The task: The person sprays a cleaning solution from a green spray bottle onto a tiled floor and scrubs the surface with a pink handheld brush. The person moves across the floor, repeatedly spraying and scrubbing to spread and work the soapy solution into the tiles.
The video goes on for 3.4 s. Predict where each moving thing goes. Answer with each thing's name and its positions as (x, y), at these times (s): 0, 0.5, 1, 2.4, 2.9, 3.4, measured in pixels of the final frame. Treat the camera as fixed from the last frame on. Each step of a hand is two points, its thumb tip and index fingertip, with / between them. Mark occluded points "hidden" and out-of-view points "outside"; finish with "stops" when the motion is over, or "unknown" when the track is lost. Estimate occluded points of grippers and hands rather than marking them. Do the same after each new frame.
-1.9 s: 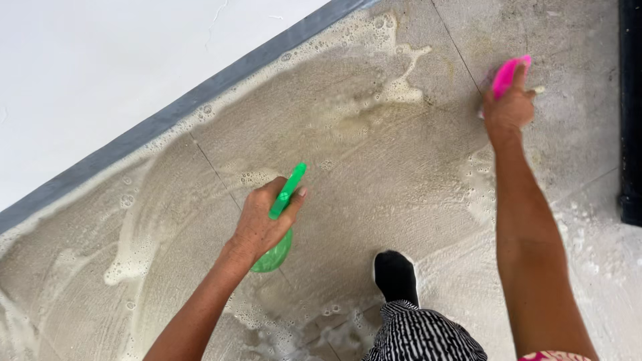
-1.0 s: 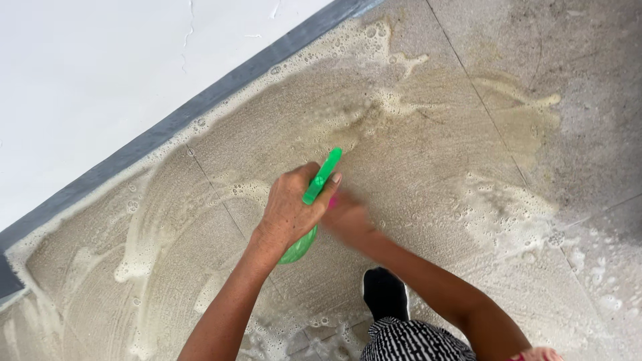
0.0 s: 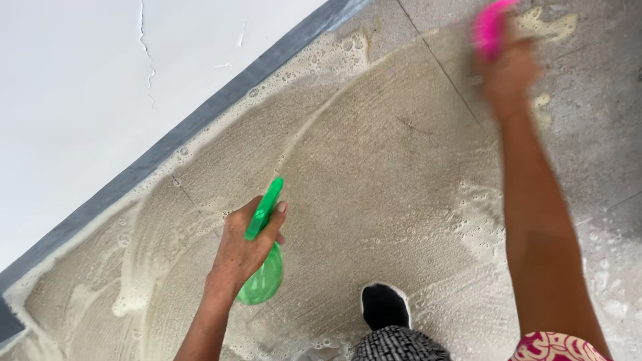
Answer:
green spray bottle: (261, 245) (408, 166) (417, 168) (220, 225) (272, 222) (331, 207)
pink scrub brush: (492, 28) (497, 181) (627, 59) (318, 102) (620, 252) (542, 223)
left hand: (287, 205)/(283, 216) (465, 135)/(436, 146) (470, 139)/(446, 152) (240, 187)/(238, 194) (304, 194)/(296, 205) (371, 183)/(353, 184)
right hand: (463, 48)/(490, 36) (486, 190)/(512, 167) (594, 69)/(626, 59) (294, 128)/(311, 100) (598, 235)/outside (531, 232)/(546, 241)

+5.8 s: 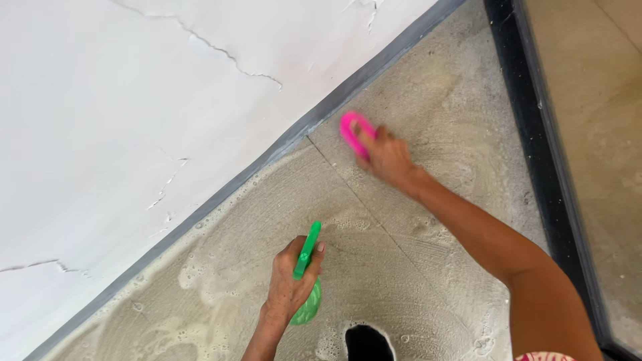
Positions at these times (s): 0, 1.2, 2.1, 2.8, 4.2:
green spray bottle: (305, 277) (327, 278) (383, 257) (355, 254) (355, 276)
pink scrub brush: (358, 134) (533, 275) (466, 103) (403, 141) (448, 193)
left hand: (323, 245)/(317, 249) (348, 253)/(342, 252) (417, 243)/(402, 243) (389, 233)/(374, 237) (390, 258)/(376, 264)
right hand: (362, 116)/(373, 120) (516, 275)/(551, 261) (456, 135)/(476, 109) (416, 157)/(416, 139) (442, 210)/(455, 189)

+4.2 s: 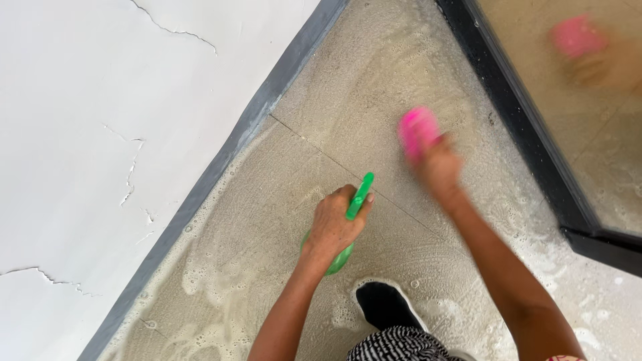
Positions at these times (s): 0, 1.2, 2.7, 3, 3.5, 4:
green spray bottle: (343, 226) (342, 212) (354, 219) (354, 223) (343, 215) (334, 217)
pink scrub brush: (418, 133) (418, 202) (404, 60) (483, 159) (473, 84) (356, 26)
left hand: (371, 199)/(360, 210) (367, 186)/(357, 193) (381, 191)/(368, 197) (379, 195)/(368, 200) (369, 191)/(359, 199) (353, 190)/(345, 196)
right hand: (418, 152)/(424, 126) (412, 222)/(411, 191) (404, 83)/(407, 46) (474, 173)/(480, 137) (458, 102)/(474, 57) (361, 37)/outside

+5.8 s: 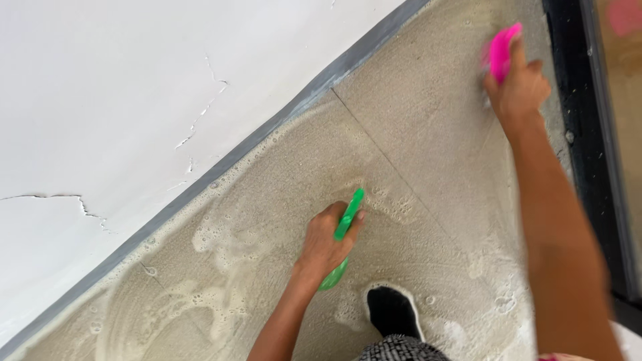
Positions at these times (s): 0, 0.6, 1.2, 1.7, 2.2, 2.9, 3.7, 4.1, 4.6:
green spray bottle: (338, 243) (315, 250) (347, 195) (326, 204) (318, 210) (355, 212) (325, 251) (341, 256) (314, 267)
pink scrub brush: (503, 53) (409, 70) (390, 165) (459, 28) outside (561, 206) (568, 217) (412, 140) (378, 134)
left hand: (361, 217)/(351, 222) (336, 213)/(327, 220) (371, 158)/(357, 171) (350, 172)/(337, 187) (337, 182)/(327, 195) (378, 189)/(367, 196) (343, 224)/(333, 233) (363, 230)/(352, 234) (333, 239)/(323, 245)
right hand: (484, 77)/(513, 40) (401, 86)/(413, 41) (381, 186)/(390, 153) (468, 22)/(454, 49) (471, 16)/outside (538, 215)/(577, 192) (540, 227)/(581, 216) (413, 159)/(421, 128) (375, 155)/(380, 126)

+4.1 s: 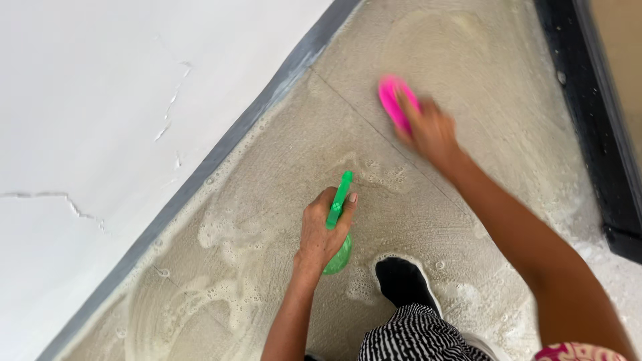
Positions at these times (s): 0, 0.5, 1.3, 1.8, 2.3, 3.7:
green spray bottle: (336, 225) (312, 239) (287, 240) (205, 273) (222, 322) (210, 319)
pink scrub brush: (398, 103) (363, 102) (372, 58) (351, 65) (368, 144) (326, 159)
left hand: (354, 196)/(345, 202) (326, 210)/(318, 218) (299, 212)/(297, 218) (224, 235)/(219, 250) (237, 294)/(235, 300) (218, 292)/(217, 293)
right hand: (401, 123)/(405, 89) (362, 125)/(362, 93) (373, 83)/(385, 42) (349, 89)/(350, 44) (366, 150)/(376, 119) (341, 177)/(325, 152)

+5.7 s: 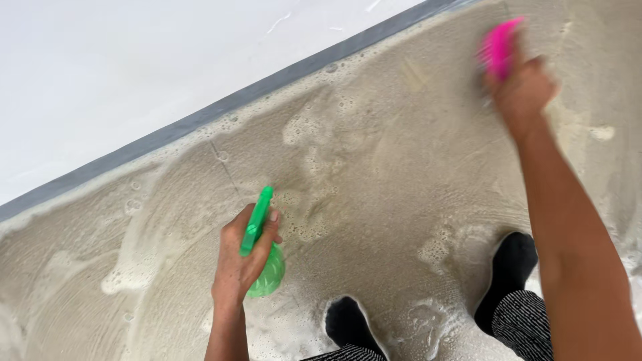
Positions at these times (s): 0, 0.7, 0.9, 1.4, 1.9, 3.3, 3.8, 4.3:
green spray bottle: (260, 247) (223, 255) (226, 246) (207, 249) (227, 217) (345, 280) (342, 262) (397, 236)
pink scrub brush: (501, 48) (547, 52) (344, 141) (524, 82) (416, 122) outside outside (522, 136)
left hand: (277, 212)/(275, 217) (224, 217)/(228, 221) (226, 210)/(231, 213) (207, 209)/(213, 210) (229, 181)/(229, 180) (347, 244)/(342, 246) (343, 221)/(338, 228) (402, 195)/(392, 201)
right hand: (464, 80)/(495, 40) (500, 76)/(538, 37) (353, 156)/(359, 137) (478, 98)/(516, 67) (408, 149)/(418, 114) (568, 23)/outside (621, 38)/outside (521, 138)/(550, 105)

